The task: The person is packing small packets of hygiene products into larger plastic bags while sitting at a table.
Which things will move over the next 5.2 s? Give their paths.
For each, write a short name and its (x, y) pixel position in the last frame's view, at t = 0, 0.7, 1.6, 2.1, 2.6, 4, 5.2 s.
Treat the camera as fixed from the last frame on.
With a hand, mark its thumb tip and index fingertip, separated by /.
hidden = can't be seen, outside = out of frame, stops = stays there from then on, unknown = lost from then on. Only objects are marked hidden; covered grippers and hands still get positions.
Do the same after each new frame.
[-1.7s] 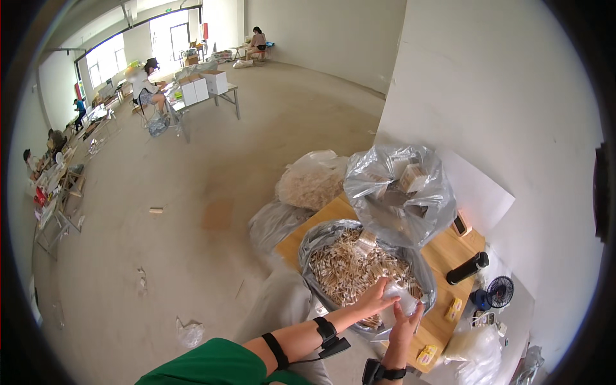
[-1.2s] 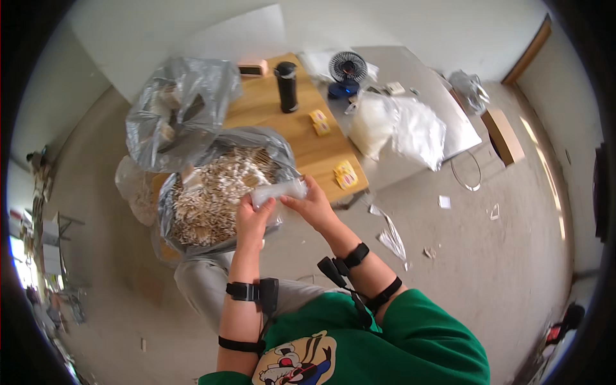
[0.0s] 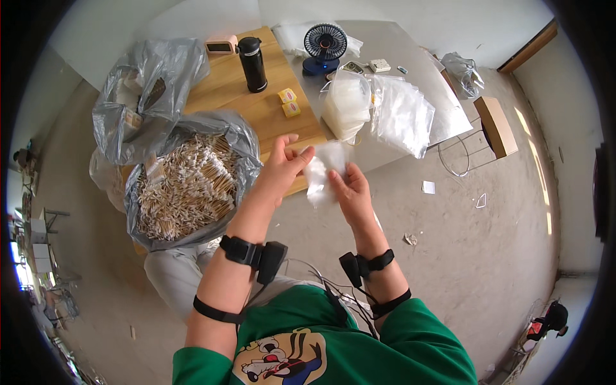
small empty clear plastic pouch: (325, 173) (405, 124) (352, 94) (355, 91) (345, 95) (335, 101) hidden
large clear bag of empty pouches: (375, 111) (375, 111) (379, 102) (371, 102) (370, 104) (365, 100) (365, 107)
left hand: (316, 152)/(306, 145) (349, 144)/(356, 127) (351, 128)/(354, 129) (354, 129)/(353, 131) (356, 128)/(356, 128) (352, 129)/(353, 127) (372, 143)/(381, 122)
right hand: (326, 174)/(326, 175) (410, 124)/(405, 119) (358, 92)/(364, 96) (362, 94)/(375, 85) (357, 102)/(363, 90) (346, 118)/(342, 105) (370, 121)/(364, 114)

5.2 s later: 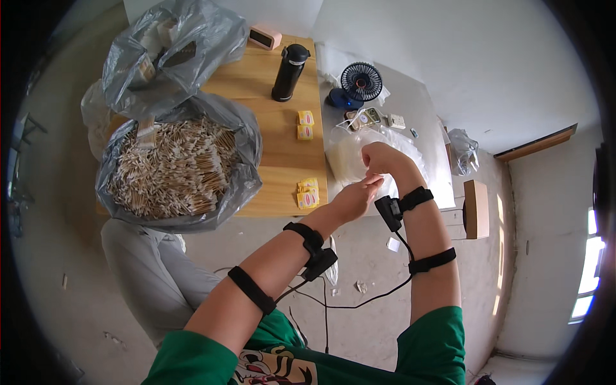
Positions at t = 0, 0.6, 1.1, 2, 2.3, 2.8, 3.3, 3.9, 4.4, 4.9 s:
small clear cotton swab packet: (146, 129) (146, 129) (146, 129) (146, 129) (146, 129) (146, 129) (143, 126) (166, 153) (179, 166) (176, 161)
left hand: (366, 196)/(382, 180) (361, 193)/(370, 182) (359, 198)/(367, 188) (245, 198)/(254, 187) (215, 205)/(222, 193) (152, 156)/(147, 145) (139, 167)/(136, 163) (163, 168)/(164, 170) (180, 173)/(186, 182) (184, 175)/(183, 176)
right hand: (371, 175)/(368, 165) (359, 171)/(356, 169) (366, 169)/(363, 165) (328, 224)/(332, 211) (313, 201)/(325, 181) (229, 194)/(224, 179) (148, 142)/(143, 134) (175, 157)/(176, 141) (185, 179)/(181, 172) (189, 180)/(185, 169)

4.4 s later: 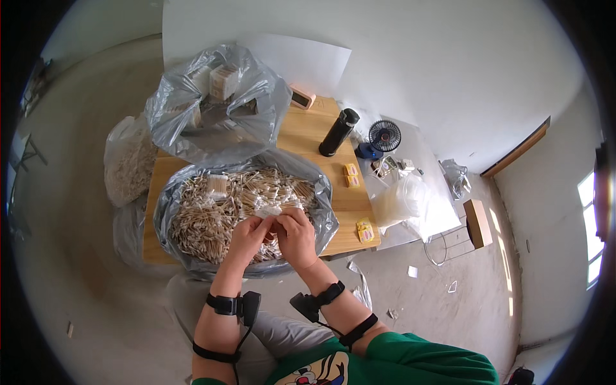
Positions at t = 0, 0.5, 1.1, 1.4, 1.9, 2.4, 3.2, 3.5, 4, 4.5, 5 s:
small clear cotton swab packet: (272, 212) (268, 207) (270, 212) (280, 206) (269, 211) (266, 212) (268, 221) (263, 225) (247, 213) (230, 211) (233, 217)
yellow label card: hidden hidden hidden (279, 205) hidden hidden (270, 221) (265, 225) (259, 210) (256, 211) (313, 213)
left hand: (270, 219)/(272, 228) (274, 221)/(271, 222) (275, 227)/(271, 226) (260, 204)/(248, 202) (261, 212)/(256, 210) (255, 207)/(250, 210) (251, 204)/(247, 218) (255, 208)/(247, 220) (226, 197)/(221, 210) (219, 196)/(209, 209) (215, 198)/(212, 210)
right hand: (279, 223)/(278, 217) (284, 225)/(281, 214) (289, 215)/(285, 207) (292, 212)/(291, 200) (274, 205)/(273, 199) (271, 195)/(270, 196) (282, 204)/(280, 208) (274, 205)/(271, 215) (289, 186)/(290, 198) (263, 211)/(269, 204) (316, 212)/(317, 215)

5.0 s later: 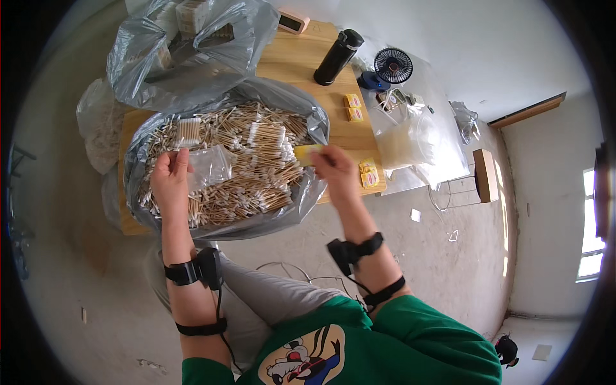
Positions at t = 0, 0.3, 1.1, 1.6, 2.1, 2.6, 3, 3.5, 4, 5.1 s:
small clear cotton swab packet: (209, 167) (228, 171) (242, 173) (268, 187) (350, 137) hidden hidden hidden hidden (341, 143)
small clear cotton swab packet: (189, 132) (189, 132) (189, 132) (189, 132) (189, 132) (189, 132) (202, 134) (221, 138) (247, 161) (240, 152)
yellow label card: (308, 154) (369, 178) (370, 173) stops
left hand: (184, 148)/(183, 163) (200, 147)/(201, 161) (213, 151)/(215, 162) (251, 163)/(249, 173) (222, 153)/(225, 165) (210, 155)/(205, 158) (201, 160)/(203, 151) (222, 146)/(221, 154) (248, 164)/(247, 167) (249, 168)/(243, 171)
right hand: (312, 154)/(313, 156) (372, 176)/(375, 181) (366, 186)/(365, 183) (286, 189)/(292, 164) (366, 139)/(371, 128) (239, 133)/(231, 123) (211, 145)/(198, 127) (226, 154)/(227, 122) (258, 172)/(254, 157) (263, 164)/(262, 152)

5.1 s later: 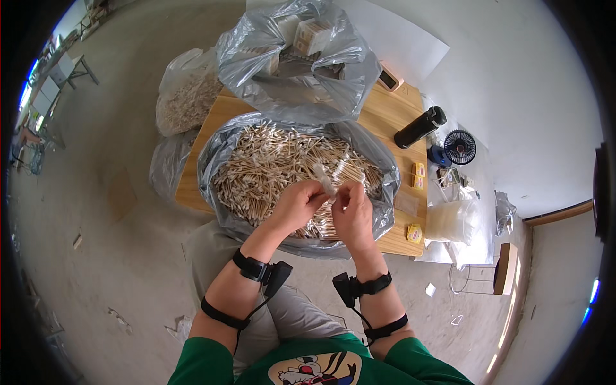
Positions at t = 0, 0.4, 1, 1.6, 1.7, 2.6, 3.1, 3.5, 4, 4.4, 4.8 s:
small clear cotton swab packet: (325, 181) (326, 182) (328, 176) (320, 188) (317, 183) (318, 196) (288, 168) (280, 165) (275, 169) (297, 186) (361, 232)
yellow label card: hidden hidden (329, 180) (317, 190) (315, 193) (317, 197) (335, 178) (314, 175) (389, 210) (407, 231) (417, 233)
left hand: (326, 197)/(319, 197) (326, 204)/(322, 200) (319, 178)/(315, 174) (319, 179)/(311, 182) (309, 172)/(302, 178) (311, 176)/(300, 186) (274, 150)/(265, 167) (270, 149)/(263, 166) (255, 150)/(257, 164) (286, 163)/(286, 175) (355, 212)/(353, 219)
right hand: (338, 198)/(343, 189) (340, 192)/(343, 179) (350, 194)/(351, 179) (334, 177)/(333, 177) (335, 176)/(331, 173) (332, 184)/(328, 194) (350, 160)/(355, 160) (322, 174)/(334, 174) (396, 209)/(396, 207) (414, 233)/(417, 230) (370, 236)/(378, 222)

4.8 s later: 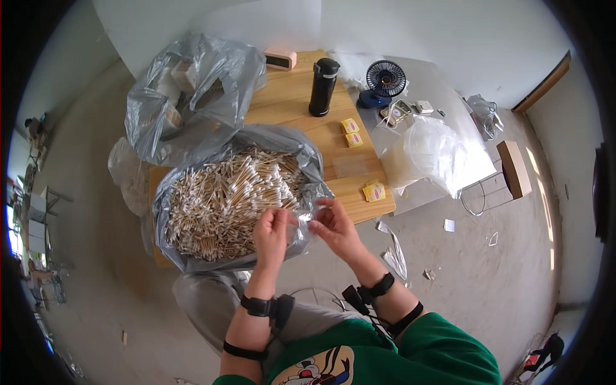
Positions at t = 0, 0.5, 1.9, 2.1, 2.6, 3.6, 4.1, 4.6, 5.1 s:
small clear cotton swab packet: (301, 223) (356, 167) hidden hidden hidden hidden hidden hidden hidden
wrapped multipack of cotton swab packets: hidden hidden hidden hidden hidden hidden (189, 98) (276, 168) (270, 210)
left hand: (282, 208)/(288, 215) (287, 212)/(284, 187) (227, 216)/(210, 193) (239, 213)/(220, 191) (233, 212)/(217, 191) unknown
right hand: (313, 223)/(317, 204) (366, 158)/(374, 143) (265, 191)/(259, 163) (279, 192)/(273, 165) (227, 151)/(224, 150) (178, 124)/(172, 103) (203, 97)/(211, 69) (312, 180)/(311, 161) (319, 204)/(308, 188)

